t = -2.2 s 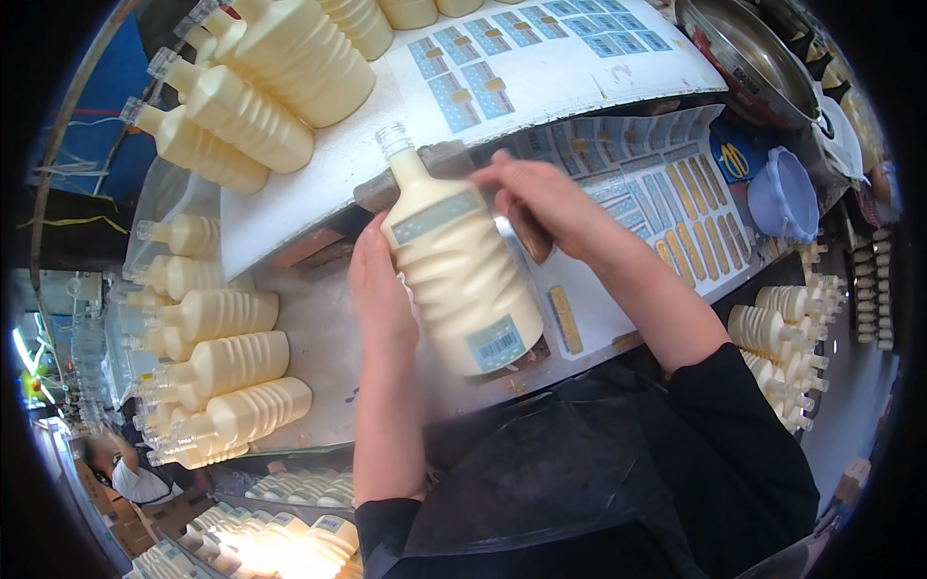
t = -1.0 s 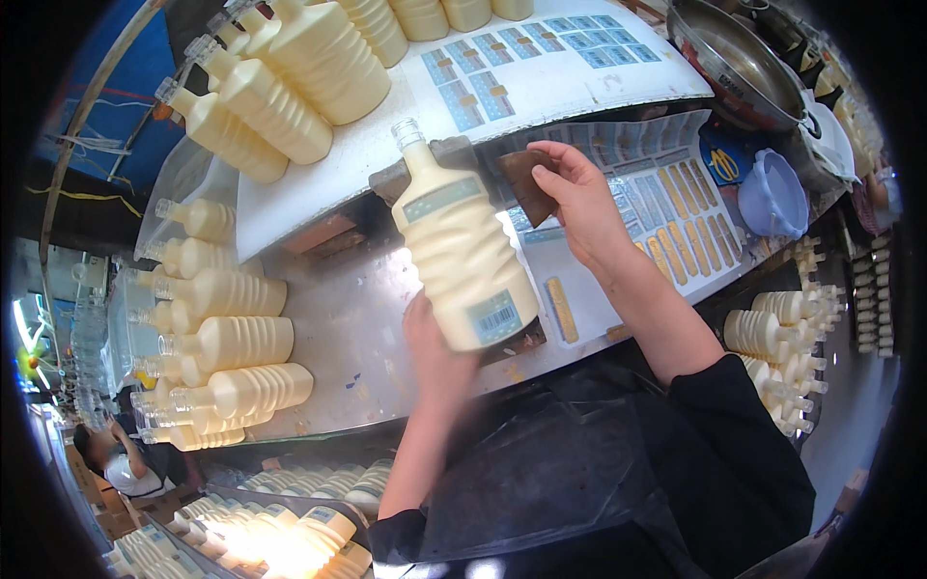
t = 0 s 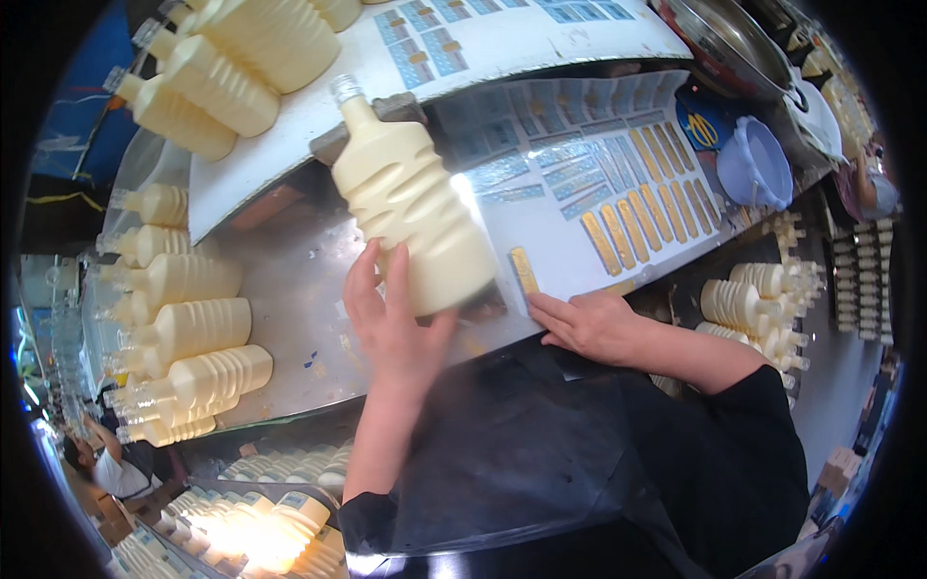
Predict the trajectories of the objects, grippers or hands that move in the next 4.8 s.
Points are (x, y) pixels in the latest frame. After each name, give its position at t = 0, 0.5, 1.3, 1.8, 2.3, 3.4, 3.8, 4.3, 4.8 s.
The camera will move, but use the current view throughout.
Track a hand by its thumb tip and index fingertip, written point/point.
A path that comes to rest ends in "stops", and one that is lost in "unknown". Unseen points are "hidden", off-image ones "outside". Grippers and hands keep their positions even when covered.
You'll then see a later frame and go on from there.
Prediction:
brown flat scraper: (587, 287) (581, 326) (519, 234) (481, 216) stops
long gold label strip: (524, 276) (512, 270) (387, 179) (380, 162) (381, 161) stops
left hand: (441, 296)/(405, 245) (513, 312)/(483, 280) (358, 191)/(346, 187) (355, 181)/(350, 188) (358, 180)/(352, 187) (343, 171)/(338, 165) (372, 161)/(350, 157) stops
right hand: (551, 337)/(538, 309) (533, 272)/(523, 274) (436, 166)/(434, 173) (422, 145)/(431, 152) (422, 143)/(430, 152) (413, 137)/(412, 140) stops

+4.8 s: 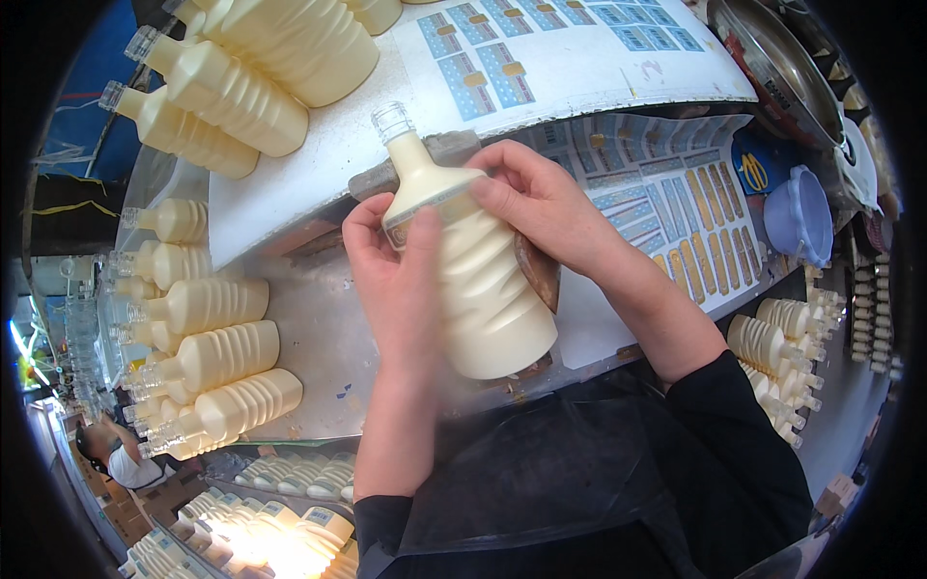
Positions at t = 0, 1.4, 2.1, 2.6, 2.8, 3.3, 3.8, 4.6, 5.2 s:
brown flat scraper: (539, 271) (537, 272) (541, 256) (459, 175) (515, 174) (547, 267) (550, 269) (551, 263) (552, 260)
long gold label strip: (437, 207) (437, 208) (439, 205) (432, 214) (446, 211) (442, 213) (449, 212) (452, 213) (457, 209)
right hand: (469, 187)/(468, 179) (470, 185)/(467, 181) (486, 167)/(472, 178) (486, 173)/(482, 122) (528, 164)/(520, 127) (472, 197)/(479, 178) (477, 198)/(477, 182) unknown

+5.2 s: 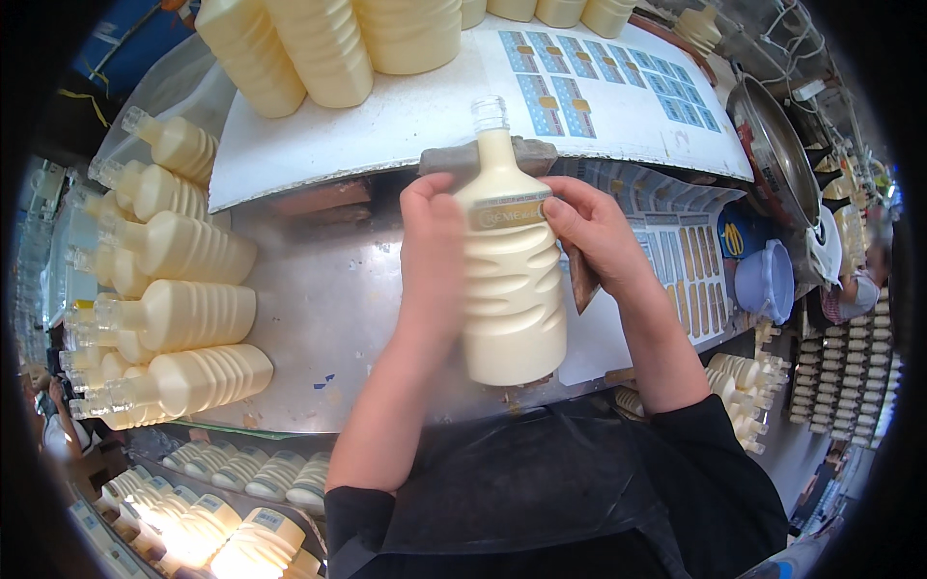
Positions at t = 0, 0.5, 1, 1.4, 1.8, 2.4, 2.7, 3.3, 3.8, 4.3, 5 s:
cream ribbed bottle: (508, 269) (507, 270) (506, 272) (508, 271) (508, 270) (508, 264) (506, 271) (491, 268) (477, 272) (501, 269) (507, 270)
brown flat scraper: (582, 276) (581, 279) (579, 280) (594, 230) (496, 268) (480, 254) (576, 200) (579, 348) (572, 355) (562, 296) (571, 291)
long gold label strip: (507, 211) (504, 211) (503, 213) (507, 212) (517, 214) (516, 213) (510, 216) (486, 216) (465, 220) (494, 209) (501, 213)
left hand: (445, 190)/(450, 184) (453, 192)/(462, 189) (465, 195)/(464, 194) (450, 193)/(457, 187) (427, 203)/(461, 193) (409, 209)/(457, 197) (407, 212)/(454, 200) (426, 202)/(447, 191) (402, 206)/(450, 202) (456, 183)/(467, 201) (437, 195)/(468, 203)
right hand: (541, 202)/(521, 189) (538, 203)/(521, 188) (536, 207)/(521, 192) (598, 175)/(574, 177) (545, 273)/(531, 261) (503, 296)/(486, 277) (591, 190)/(591, 163) (534, 277)/(537, 245) (535, 284)/(538, 246) (512, 215)/(529, 192) (521, 215)/(532, 195)

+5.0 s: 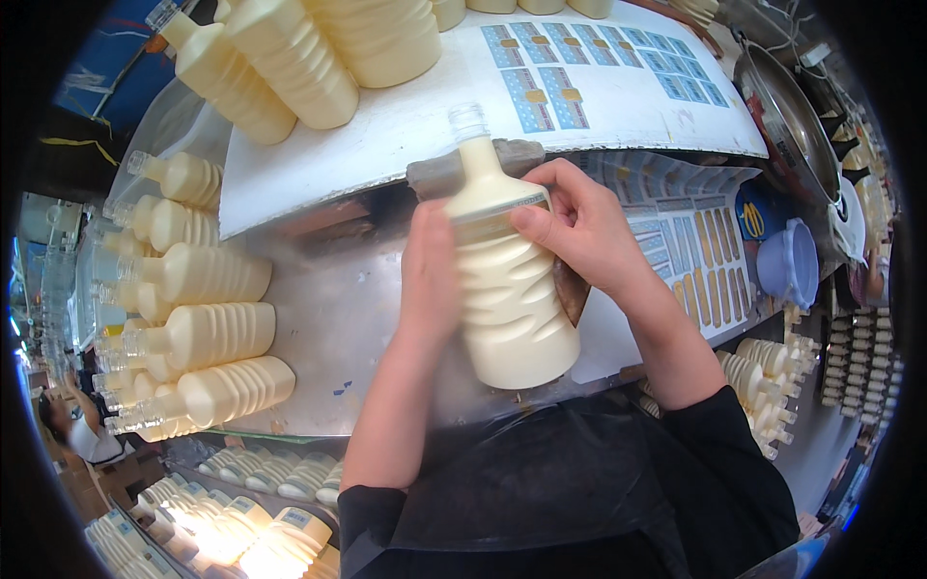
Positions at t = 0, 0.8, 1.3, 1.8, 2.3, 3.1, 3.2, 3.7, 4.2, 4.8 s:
cream ribbed bottle: (505, 274) (509, 272) (508, 273) (506, 261) (496, 278) (503, 272) (507, 274) (539, 248) (510, 272) (501, 270)
brown flat scraper: (572, 291) (572, 289) (577, 272) (453, 267) (455, 174) (558, 152) (528, 159) (532, 157) stops
long gold label strip: (495, 217) (497, 221) (504, 220) (505, 218) (473, 226) (493, 218) (488, 221) (491, 218) (494, 215) (484, 218)
left hand: (429, 206)/(464, 209) (432, 211)/(463, 209) (450, 221)/(465, 203) (429, 240)/(444, 222) (411, 273)/(426, 222) (525, 301)/(439, 227) (526, 303)/(437, 228) (540, 294)/(490, 235) (533, 303)/(465, 222) (514, 306)/(432, 228)
right hand: (513, 219)/(528, 194) (515, 219)/(529, 196) (548, 198)/(546, 184) (482, 309)/(464, 285) (484, 206)/(479, 164) (563, 164)/(573, 111) (550, 167)/(557, 109) (424, 202)/(401, 165) (553, 174)/(560, 114) (547, 172)/(561, 113)

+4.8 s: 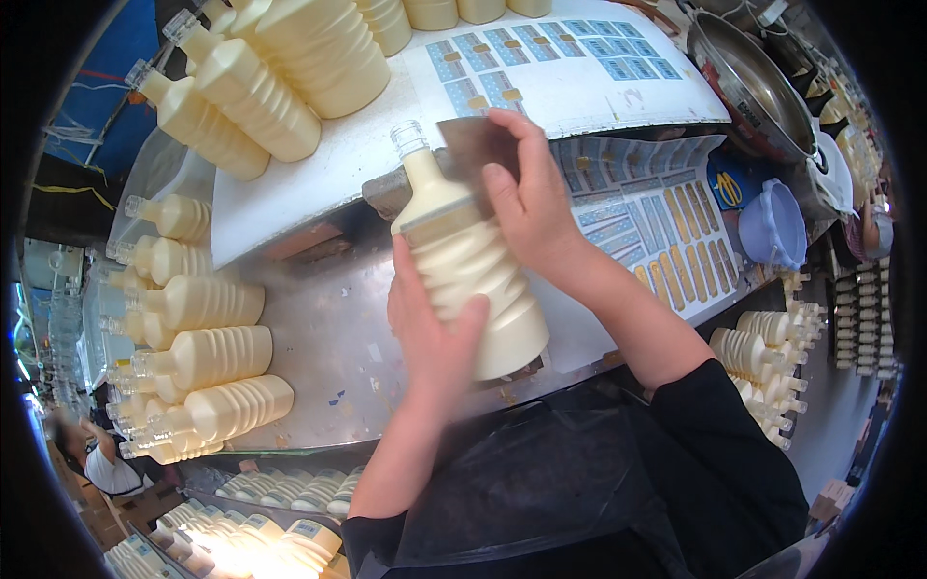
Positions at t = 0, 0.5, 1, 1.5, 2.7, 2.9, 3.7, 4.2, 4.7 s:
cream ribbed bottle: (463, 269) (464, 271) (513, 343) (472, 264) (445, 212) (462, 267) stops
brown flat scraper: (475, 155) (498, 153) (370, 171) (460, 157) (498, 166) (505, 168) (567, 270) (582, 318) (592, 356)
long gold label strip: (442, 223) (443, 219) (446, 218) (449, 216) (447, 203) (437, 217) (440, 213) (442, 204) (442, 204)
blue label with gold emblem: (504, 94) (504, 94) (504, 94) (504, 94) (504, 94) (504, 94) (503, 168) (493, 344) (498, 337)
left hand: (479, 302)/(397, 239) (481, 295)/(413, 245) (503, 278)/(446, 236) (500, 291)/(418, 232) (485, 303)/(429, 256) (483, 319)/(407, 273) (478, 340)/(406, 295) (469, 337)/(416, 292) (464, 335)/(418, 294)
right hand: (491, 171)/(496, 114) (501, 168)/(512, 114) (384, 185)/(381, 155) (474, 168)/(462, 109) (416, 278)/(407, 267) (517, 146)/(509, 138) (527, 204)/(517, 195) (556, 346)/(538, 345) (564, 331)/(546, 309)

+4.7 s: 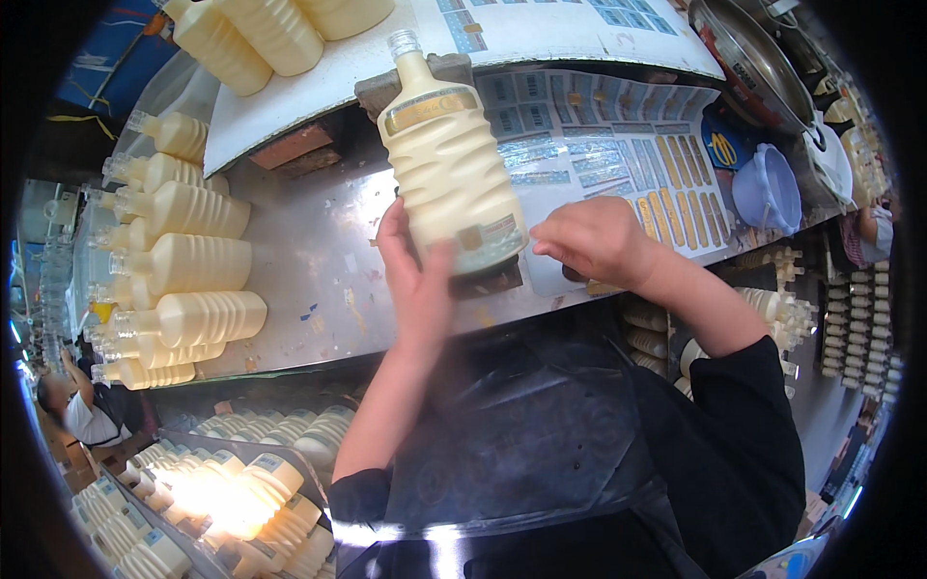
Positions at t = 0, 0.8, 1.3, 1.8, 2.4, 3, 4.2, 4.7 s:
brown flat scraper: (575, 272) (551, 288) (565, 280) (553, 294) (549, 296) (546, 290) (535, 291) (564, 274)
left hand: (441, 237)/(399, 200) (448, 228)/(399, 200) (422, 240)/(394, 203) (436, 240)/(403, 207) (470, 246)/(404, 207) (429, 239)/(403, 206) (448, 232)/(393, 200) (415, 241)/(394, 205)
right hand: (546, 244)/(528, 217) (494, 224)/(490, 211) (508, 215)/(487, 201) (501, 228)/(486, 198) (497, 227)/(489, 201) (506, 214)/(490, 196) (477, 233)/(506, 174) (513, 207)/(499, 188)

